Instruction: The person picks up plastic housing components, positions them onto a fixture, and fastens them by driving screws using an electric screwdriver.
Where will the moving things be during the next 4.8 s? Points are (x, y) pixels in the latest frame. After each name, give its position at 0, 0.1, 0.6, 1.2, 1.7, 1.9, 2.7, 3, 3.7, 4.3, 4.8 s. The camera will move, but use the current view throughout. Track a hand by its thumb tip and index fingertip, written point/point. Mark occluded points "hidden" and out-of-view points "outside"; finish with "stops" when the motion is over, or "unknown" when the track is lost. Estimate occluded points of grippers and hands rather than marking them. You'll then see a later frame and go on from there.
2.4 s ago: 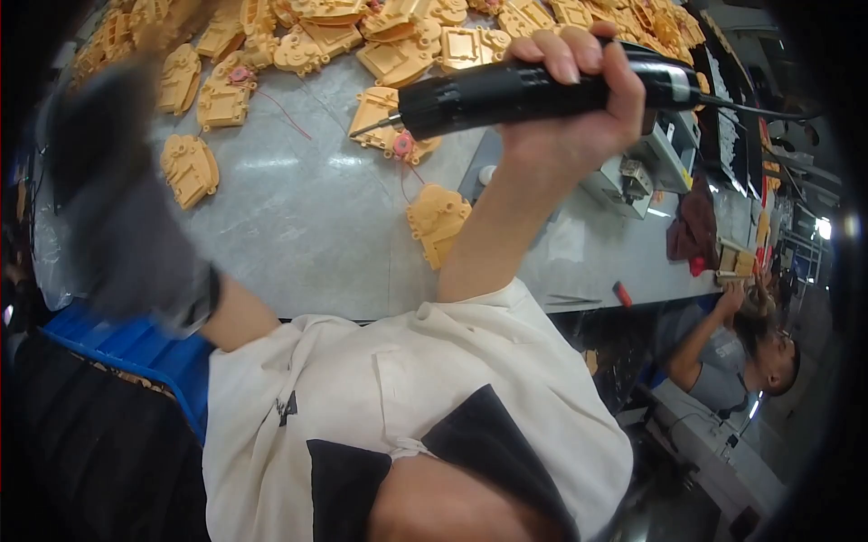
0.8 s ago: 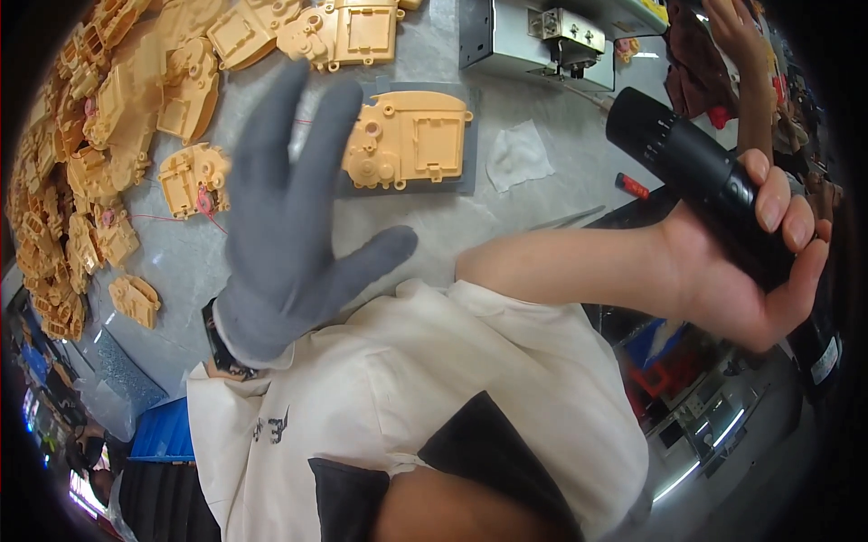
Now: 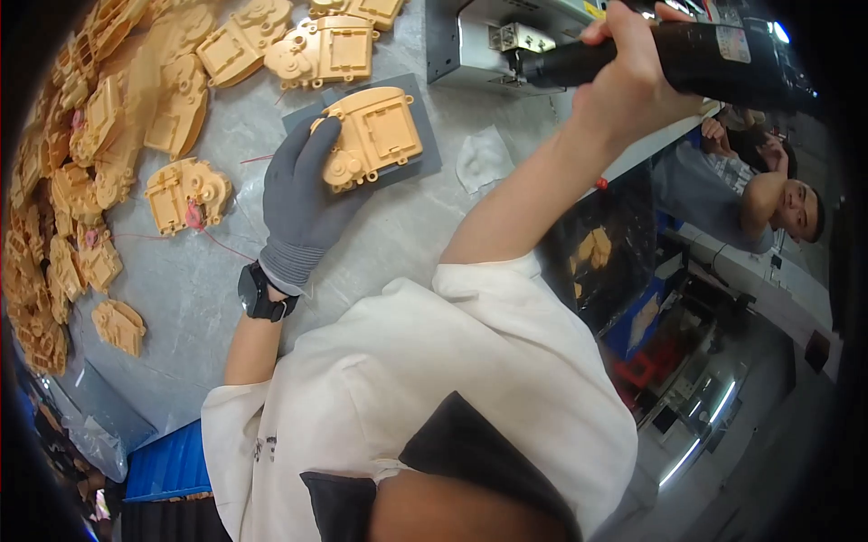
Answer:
black electric screwdriver: (665, 61) (660, 100) outside outside outside outside (656, 57) (639, 92) (400, 14) outside outside
yellow plastic housing: (369, 137) (377, 124) (394, 111) (415, 116) (428, 118) (431, 118) (381, 119) (386, 114) (340, 74) (351, 75) (348, 69)
gray fixture block: (366, 142) (366, 142) (366, 142) (366, 142) (366, 142) (366, 142) (366, 142) (366, 142) (291, 109) (299, 106) (299, 106)
left hand: (363, 186)/(334, 118) (363, 178)/(327, 112) (367, 172)/(308, 111) (366, 176)/(312, 114) (362, 173)/(311, 116) (366, 173)/(317, 115) (360, 176)/(308, 109) (350, 175)/(311, 113) (285, 152)/(235, 96) stops
right hand: (644, 13)/(671, 11) (637, 46)/(677, 33) outside outside outside (301, 1)/outside (633, 17)/(661, 15) (600, 49)/outside (324, 31)/outside (246, 13)/outside (263, 20)/outside

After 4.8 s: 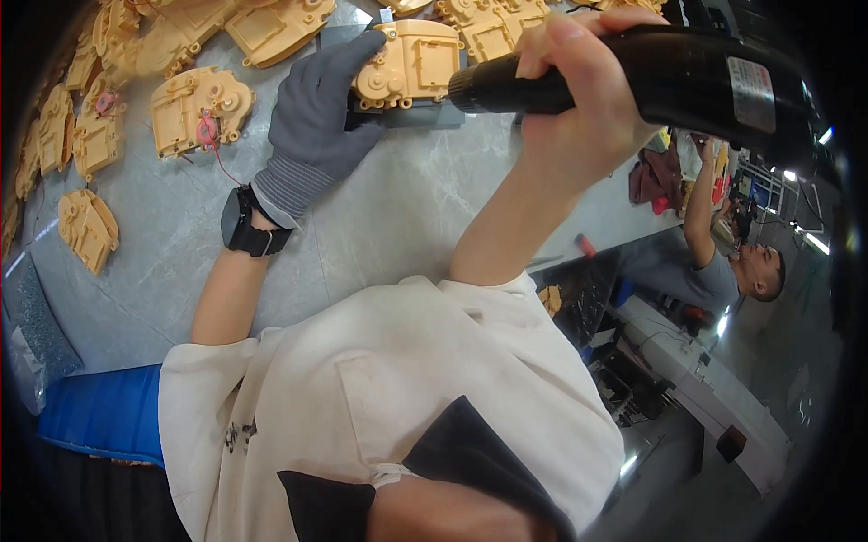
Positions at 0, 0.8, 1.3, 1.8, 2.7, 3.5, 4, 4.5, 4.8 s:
black electric screwdriver: (637, 76) (630, 71) (642, 79) (709, 240) (630, 118) (578, 79) (595, 73) (690, 291) (699, 267)
left hand: (371, 117)/(380, 38) (372, 118)/(381, 39) (382, 115)/(395, 36) (376, 119)/(373, 42) (388, 120)/(385, 40) stops
right hand: (575, 45)/(635, 27) (528, 16)/outside (548, 38)/(611, 1) (717, 201)/(741, 215) (559, 51)/outside (460, 43)/outside (528, 39)/outside (726, 327)/(746, 310) (731, 293)/(746, 279)

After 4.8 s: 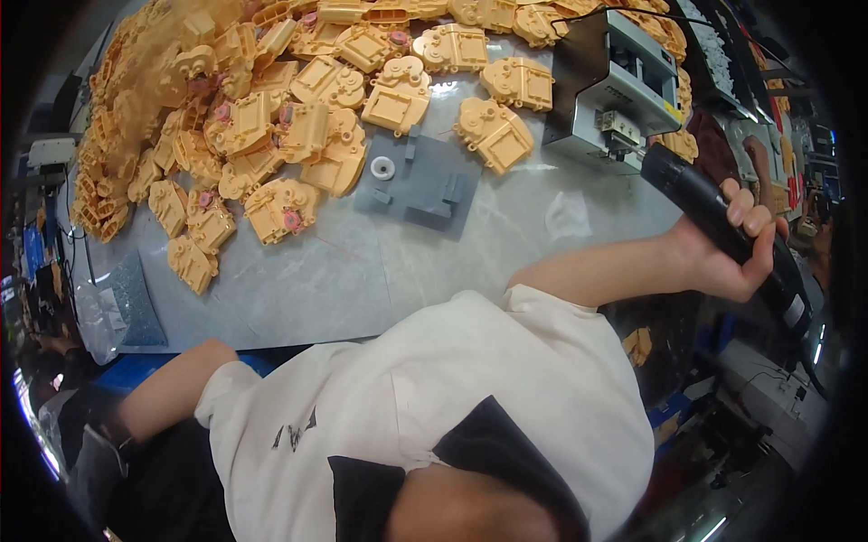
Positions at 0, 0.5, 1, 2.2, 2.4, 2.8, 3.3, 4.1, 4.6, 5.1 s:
black electric screwdriver: (726, 228) (723, 221) (721, 227) (719, 210) (720, 212) (720, 206) (718, 200) (705, 130) (722, 192) (676, 231)
yellow plastic housing: (304, 133) (312, 140) (294, 151) (418, 177) (426, 184) (432, 169) (439, 187) (454, 188) (458, 186) (460, 183)
left hand: (86, 373)/(63, 337) (370, 191)/(337, 127) (311, 171)/(287, 126) (417, 169)/(379, 114) (421, 186)/(383, 135) (400, 211)/(378, 109) (436, 224)/(448, 148) (448, 222)/(434, 151) (437, 223)/(442, 157) (443, 221)/(446, 151)
right hand: (768, 243)/(782, 222) (753, 232)/(773, 209) (754, 228)/(769, 207) (753, 209)/(766, 188) (752, 212)/(765, 194) (754, 203)/(765, 187) (754, 197)/(767, 177) (679, 94)/(699, 98) (715, 147)/(748, 151) (662, 193)/(702, 180)

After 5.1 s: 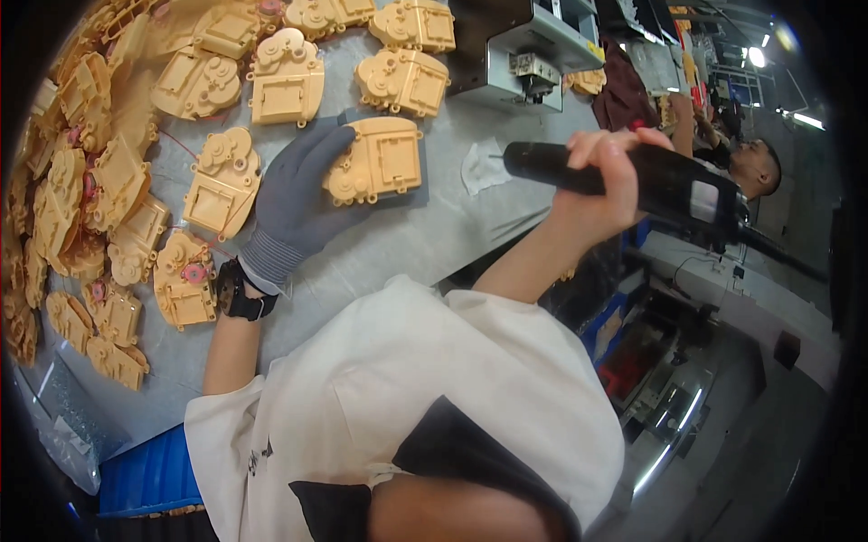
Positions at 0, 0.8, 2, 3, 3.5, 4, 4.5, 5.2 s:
black electric screwdriver: (627, 179) (639, 152) (633, 92) (635, 99) (640, 104) (651, 141) (636, 87) (580, 212)
yellow plastic housing: (373, 161) (370, 168) (394, 170) stops
left hand: (360, 206)/(349, 129) (359, 212)/(346, 134) (373, 217)/(370, 145) stops
right hand: (611, 144)/(648, 127) (635, 115)/(662, 113) (620, 58)/(645, 58) (622, 65)/(649, 65) (628, 67)/(653, 68) (639, 104)/(667, 103) (647, 69)/(654, 63) (541, 191)/(602, 143)

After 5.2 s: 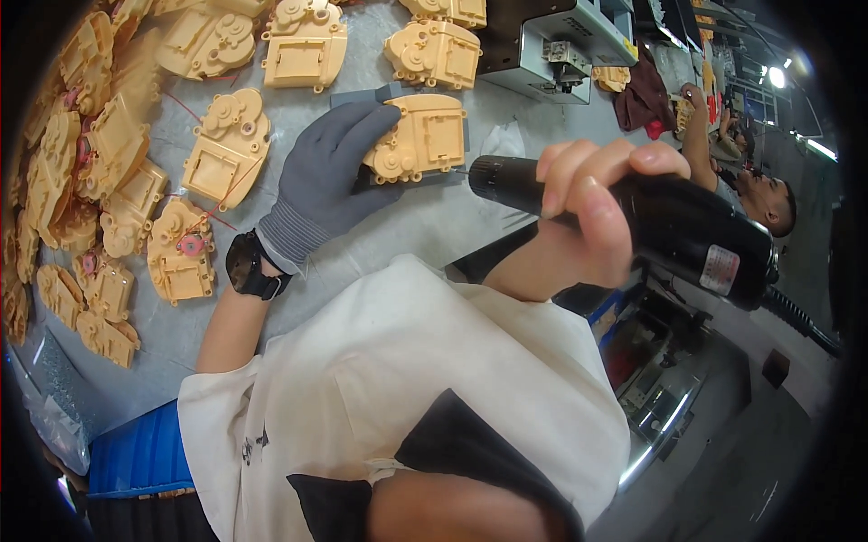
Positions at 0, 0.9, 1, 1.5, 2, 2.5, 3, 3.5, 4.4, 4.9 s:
black electric screwdriver: (627, 214) (609, 198) (662, 224) (642, 241) (577, 195) (573, 188) (546, 197) (549, 195) (558, 192) (559, 193)
left hand: (392, 184)/(398, 111) (381, 180)/(388, 109) (386, 182)/(391, 110) (395, 200)/(383, 108) (392, 193)/(395, 127) (397, 183)/(384, 133) (395, 184)/(386, 128) (401, 186)/(389, 129) (408, 191)/(387, 129) (396, 180)/(389, 128)
right hand: (589, 185)/(656, 147) (622, 189)/(663, 161) (672, 206)/(697, 193) (671, 257)/(718, 219) (576, 179)/(611, 106) (576, 170)/(609, 98) (521, 184)/(567, 95) (538, 184)/(608, 113) (551, 188)/(611, 113) (567, 205)/(604, 116)

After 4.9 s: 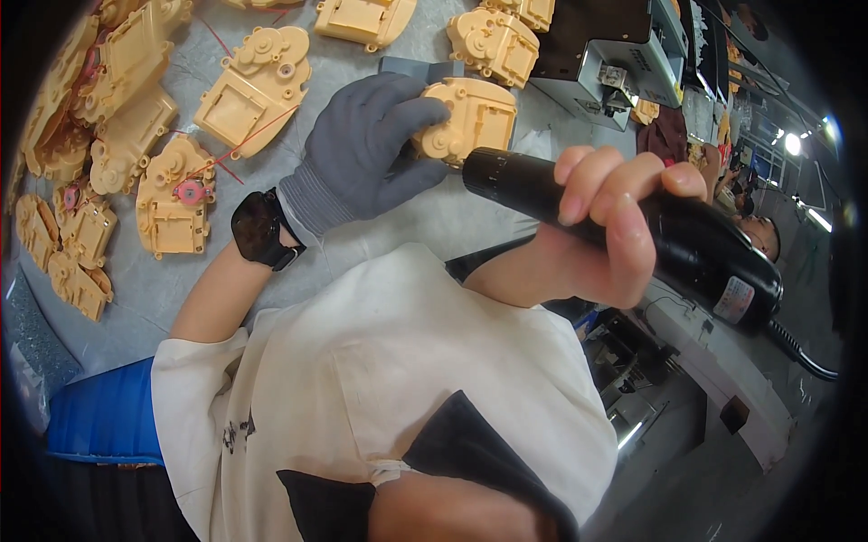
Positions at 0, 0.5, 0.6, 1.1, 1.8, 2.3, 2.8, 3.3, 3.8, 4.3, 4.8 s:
left hand: (430, 162)/(441, 107) (436, 166)/(442, 107) (435, 170)/(442, 107) (434, 169)/(446, 103) (439, 165)/(444, 106) (438, 166)/(443, 105) (439, 167)/(447, 106) (446, 174)/(453, 113) (446, 176)/(453, 112) (453, 172)/(455, 112) (446, 167)/(452, 110)
right hand: (633, 232)/(686, 163) (632, 232)/(688, 163) (632, 232)/(692, 165) (623, 220)/(694, 167) (627, 232)/(689, 165) (623, 234)/(687, 166) (606, 224)/(692, 179) (619, 226)/(693, 173) (625, 234)/(691, 183) (625, 226)/(686, 173) (637, 241)/(701, 188)

